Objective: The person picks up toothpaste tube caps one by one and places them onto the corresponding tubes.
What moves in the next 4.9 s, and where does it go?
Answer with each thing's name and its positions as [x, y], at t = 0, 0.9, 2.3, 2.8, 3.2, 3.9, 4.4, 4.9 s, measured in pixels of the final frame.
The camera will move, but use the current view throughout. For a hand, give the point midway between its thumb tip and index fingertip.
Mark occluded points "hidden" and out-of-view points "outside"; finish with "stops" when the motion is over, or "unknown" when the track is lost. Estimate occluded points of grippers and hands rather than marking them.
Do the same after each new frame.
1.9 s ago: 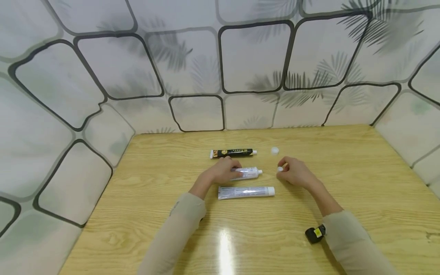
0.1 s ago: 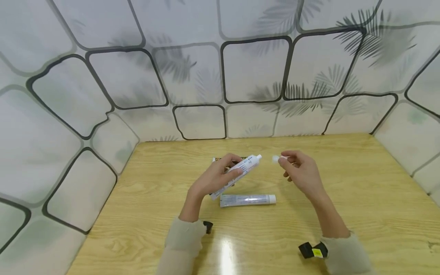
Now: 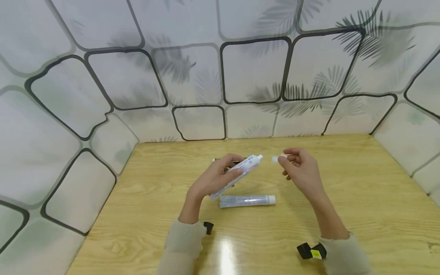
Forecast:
small white cap: [283, 157] [283, 153] [275, 166] [272, 166] [271, 166] [272, 167] [274, 169] [275, 173]
left hand: [244, 165] [243, 163] [248, 172] [248, 172] [248, 172] [249, 173] [252, 174] [254, 175]
right hand: [280, 155] [283, 155] [275, 167] stops

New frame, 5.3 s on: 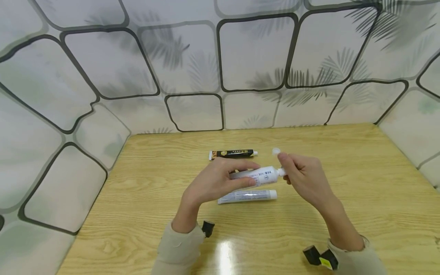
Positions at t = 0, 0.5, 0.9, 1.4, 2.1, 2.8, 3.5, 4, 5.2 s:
right hand: [281, 166] [283, 164] [277, 173] [276, 173] [278, 174] [278, 167] [277, 170] [275, 168] [273, 175]

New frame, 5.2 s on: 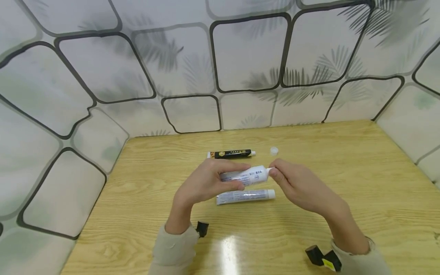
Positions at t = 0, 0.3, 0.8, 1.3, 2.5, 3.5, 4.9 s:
white toothpaste tube with blue print: [239, 178] [240, 177] [243, 175] [242, 173] [252, 162] [254, 159] [245, 173]
small white cap: [271, 171] [272, 171] hidden hidden [292, 154] hidden [273, 172]
left hand: [247, 178] [249, 176] [252, 174] [250, 169] [233, 166] [231, 156] [230, 169]
right hand: [269, 175] [272, 172] [272, 167] [272, 166] [291, 156] [286, 159] [272, 175]

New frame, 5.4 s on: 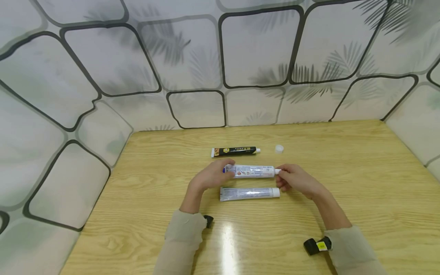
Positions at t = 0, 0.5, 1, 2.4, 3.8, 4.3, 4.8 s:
wide white cap: [279, 148] [279, 148] [279, 148] [279, 148] [281, 150] [283, 149] [293, 144]
left hand: [235, 168] [236, 167] [237, 167] [239, 149] [247, 154] [247, 152] [240, 144]
right hand: [275, 172] [275, 173] [277, 169] [285, 150] [279, 151] [282, 150] [290, 144]

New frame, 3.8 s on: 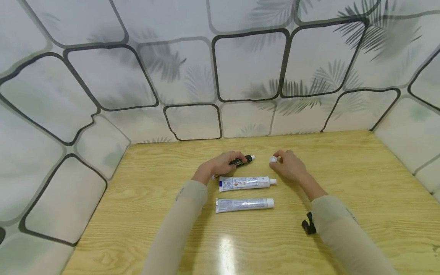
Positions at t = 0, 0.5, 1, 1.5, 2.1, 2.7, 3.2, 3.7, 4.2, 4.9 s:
black toothpaste tube: [233, 164] [232, 165] [226, 164] [231, 166] [235, 175] [235, 175] [235, 176] stops
wide white cap: [274, 159] [276, 158] [285, 154] [284, 152] [277, 158] [271, 162] [270, 167] [270, 169] [268, 170] [266, 173]
left hand: [241, 163] [242, 162] [235, 154] [240, 157] [243, 173] [242, 174] [243, 176] [244, 177] stops
right hand: [272, 160] [275, 160] [282, 153] [281, 152] [274, 160] [270, 164] [268, 170] [269, 173] [267, 174] [264, 176]

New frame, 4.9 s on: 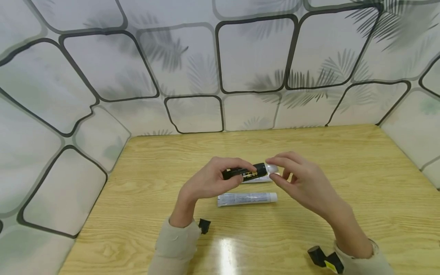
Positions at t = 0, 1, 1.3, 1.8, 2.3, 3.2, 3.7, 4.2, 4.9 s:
black toothpaste tube: [240, 173] [241, 176] [242, 176] [245, 178] [251, 180] [244, 176] stops
wide white cap: [272, 168] [273, 171] [274, 170] [276, 171] [281, 172] [275, 170] [275, 170] [277, 172] [276, 175]
left hand: [249, 174] [250, 176] [252, 176] [256, 177] [261, 180] [253, 178] [253, 177] [254, 179] [255, 181]
right hand: [269, 171] [269, 171] [269, 168] [271, 163] [279, 155] [274, 166] [275, 168] [279, 171] [276, 175]

